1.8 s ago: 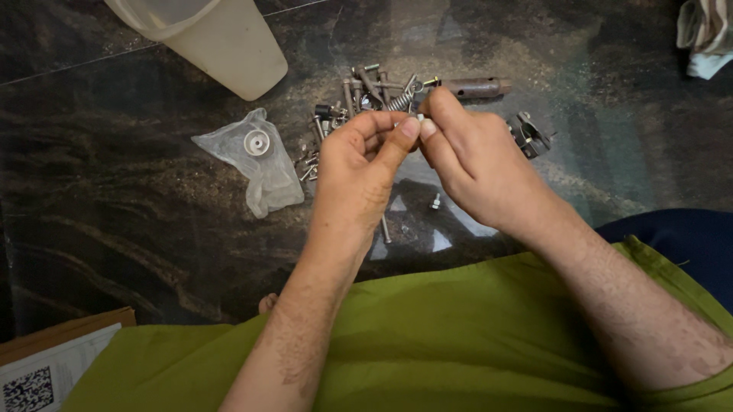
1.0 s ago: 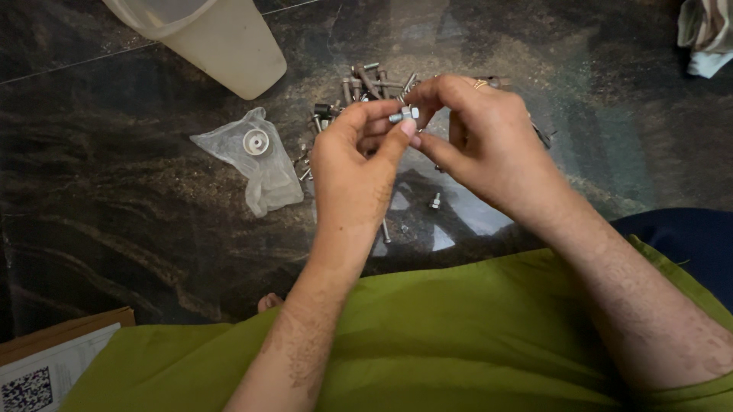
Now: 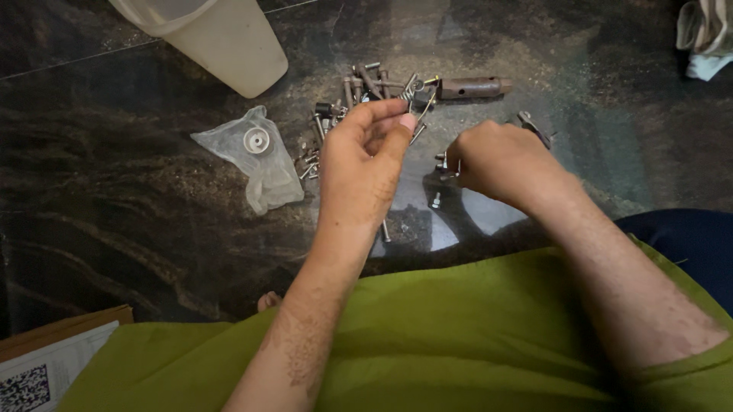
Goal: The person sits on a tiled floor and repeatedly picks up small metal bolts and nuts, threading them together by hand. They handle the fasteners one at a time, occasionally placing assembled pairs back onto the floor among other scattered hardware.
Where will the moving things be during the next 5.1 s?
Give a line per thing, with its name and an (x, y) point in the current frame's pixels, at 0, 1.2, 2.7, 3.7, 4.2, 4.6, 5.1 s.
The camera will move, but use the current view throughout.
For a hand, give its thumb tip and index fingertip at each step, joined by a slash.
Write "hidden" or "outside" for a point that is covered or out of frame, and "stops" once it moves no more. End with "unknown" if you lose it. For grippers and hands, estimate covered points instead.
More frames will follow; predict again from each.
short silver hex bolt with nut: (436, 200) (436, 200) hidden (414, 135) (416, 145) (428, 141) (420, 139)
left hand: (412, 119)/(405, 106) (415, 118)/(412, 104) (415, 117)/(412, 103) (427, 139)/(420, 112) (431, 157)/(426, 124) (435, 149)/(429, 138) (428, 146)/(418, 135)
right hand: (464, 174)/(455, 171) (435, 162)/(448, 138) (430, 208)/(431, 191) (419, 152)/(423, 133) (424, 127)/(445, 160) (439, 127)/(456, 160) (435, 146)/(434, 141)

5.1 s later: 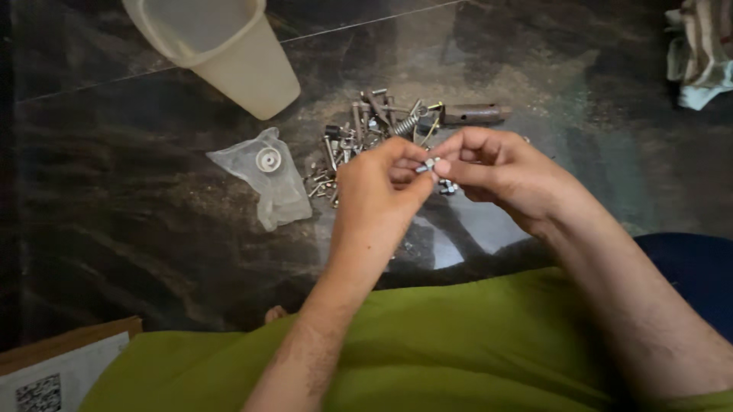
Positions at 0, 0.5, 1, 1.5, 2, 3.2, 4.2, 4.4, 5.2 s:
short silver hex bolt with nut: (428, 165) (423, 166) (422, 163) (423, 157) (424, 158) (421, 151) stops
left hand: (435, 170)/(426, 159) (426, 174)/(420, 159) (427, 168)/(419, 155) (421, 154)/(408, 169) (434, 165)/(421, 153) (429, 156)/(413, 154) (423, 160)/(414, 151) (423, 161)/(411, 154) (420, 157)/(409, 149)
right hand: (441, 168)/(440, 164) (445, 132)/(437, 169) (433, 141)/(438, 173) (431, 144)/(431, 169) (433, 139)/(442, 169) (436, 138)/(439, 165) (437, 137)/(437, 174) (435, 143)/(435, 168) (446, 120)/(435, 163)

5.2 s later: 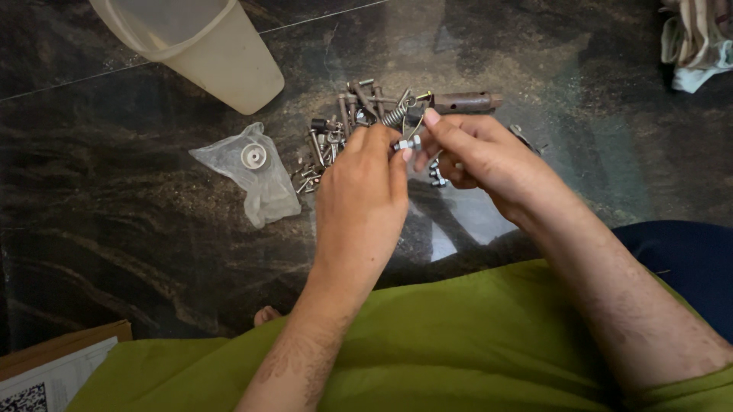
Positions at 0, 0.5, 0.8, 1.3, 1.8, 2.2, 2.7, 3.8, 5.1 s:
right hand: (430, 112)/(421, 157) (419, 134)/(427, 161) (421, 148)/(418, 141) (442, 113)/(422, 147) (418, 132)/(433, 158) (423, 148)/(422, 139) (421, 130)/(418, 131) (417, 149)/(409, 150) (407, 160)/(413, 153)

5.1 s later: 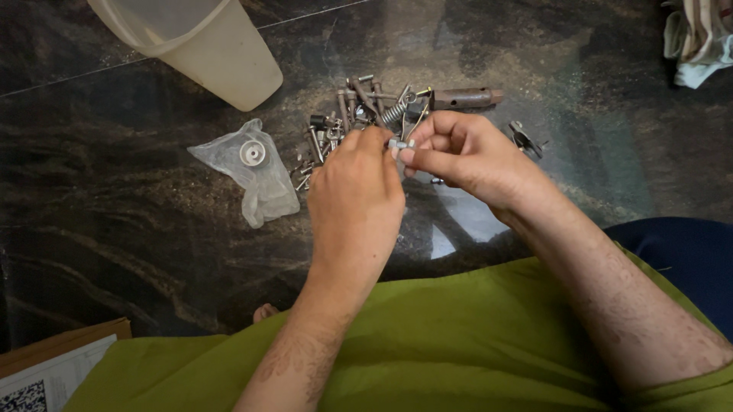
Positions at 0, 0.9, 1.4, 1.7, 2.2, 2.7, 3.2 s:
left hand: (388, 151)/(386, 141) (391, 152)/(387, 143) (394, 153)/(385, 141) (394, 154)/(385, 141) (397, 155)/(386, 143) (399, 153)/(386, 144) (401, 145)/(396, 154)
right hand: (404, 158)/(411, 151) (411, 137)/(419, 167) (407, 155)/(415, 141) (410, 158)/(410, 134) (412, 153)/(413, 133) (417, 158)/(411, 116) (419, 154)/(412, 125)

